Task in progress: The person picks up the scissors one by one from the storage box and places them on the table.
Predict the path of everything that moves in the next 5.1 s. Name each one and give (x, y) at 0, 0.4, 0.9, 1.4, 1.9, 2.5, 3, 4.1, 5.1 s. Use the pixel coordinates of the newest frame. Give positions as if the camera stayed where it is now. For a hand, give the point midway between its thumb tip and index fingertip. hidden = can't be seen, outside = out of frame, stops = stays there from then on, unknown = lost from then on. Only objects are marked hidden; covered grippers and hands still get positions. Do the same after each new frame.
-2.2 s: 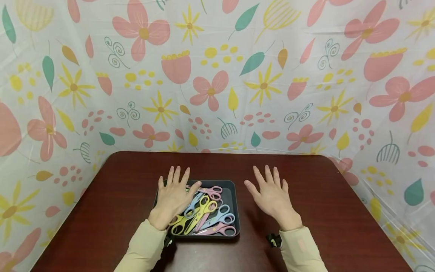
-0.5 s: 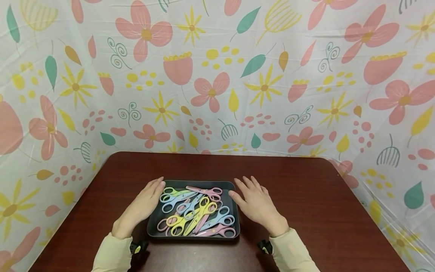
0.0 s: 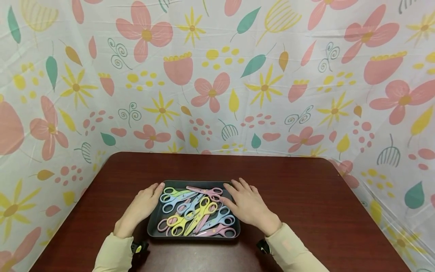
yellow scissors: (201, 213) (201, 213) (201, 213) (201, 213) (201, 214) (200, 214) (202, 213) (238, 194) (276, 175)
left hand: (167, 184) (167, 192) (166, 195) stops
right hand: (229, 192) (223, 197) (216, 205) (212, 206) (212, 207) (215, 207) (215, 206) (254, 189) (292, 177)

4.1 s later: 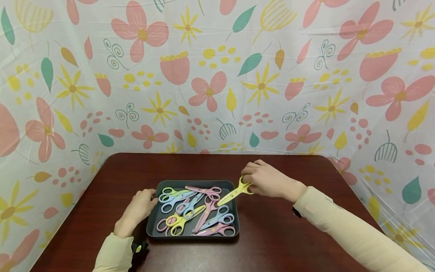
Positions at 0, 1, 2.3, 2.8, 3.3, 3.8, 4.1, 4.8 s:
yellow scissors: (237, 192) (274, 173) (297, 168) stops
right hand: (253, 187) (290, 174) (307, 176) (306, 175) (306, 175) (307, 175) (306, 172) (281, 165)

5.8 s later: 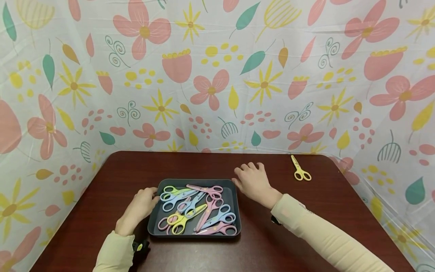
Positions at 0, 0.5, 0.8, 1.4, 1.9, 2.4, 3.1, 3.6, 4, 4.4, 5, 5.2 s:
blue scissors: (218, 218) (218, 218) (218, 218) (217, 219) (219, 219) (218, 218) (226, 196) (233, 181) (244, 166) (262, 154) (276, 161) (275, 163)
right hand: (242, 176) (229, 199) (228, 207) (231, 215) (233, 216) (233, 214) (245, 196) (252, 186) (260, 172) (275, 162) (286, 167) (285, 169)

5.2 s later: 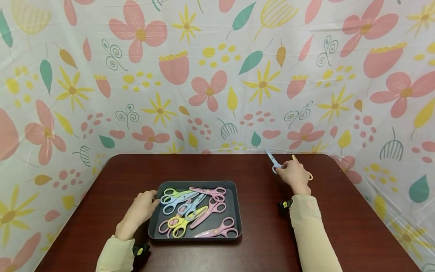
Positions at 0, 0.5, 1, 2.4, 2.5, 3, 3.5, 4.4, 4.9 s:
pink scissors: (209, 192) (209, 192) (209, 192) (209, 192) (209, 192) (209, 192) (209, 192) (211, 193) (214, 183)
right hand: (286, 169) (290, 173) (289, 174) (262, 161) (255, 163) (228, 192) (225, 196) (227, 199) (232, 188)

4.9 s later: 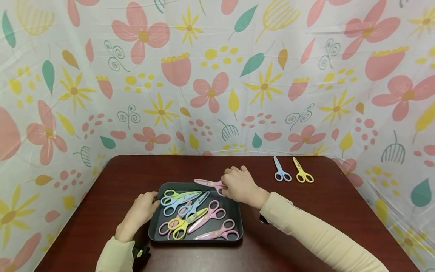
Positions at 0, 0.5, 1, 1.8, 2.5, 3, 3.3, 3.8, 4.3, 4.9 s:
pink scissors: (215, 184) (229, 175) (245, 169) (255, 169) (259, 169) stops
right hand: (233, 190) (245, 179) (257, 175) (264, 174) (267, 173) (265, 169) (257, 166) (237, 185) (230, 224) (236, 233)

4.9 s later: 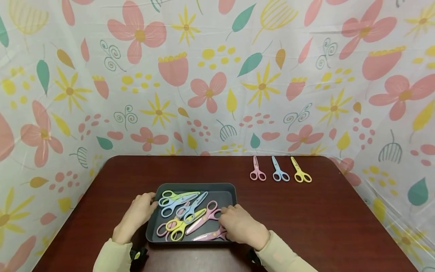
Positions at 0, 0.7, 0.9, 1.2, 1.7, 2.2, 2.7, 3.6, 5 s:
pink scissors: (216, 234) (216, 232) (218, 227) (220, 212) (228, 186) (233, 169) (234, 166) (234, 167) (233, 173)
right hand: (234, 234) (234, 231) (237, 226) (240, 213) (244, 194) (246, 175) (243, 170) (242, 172) (235, 165)

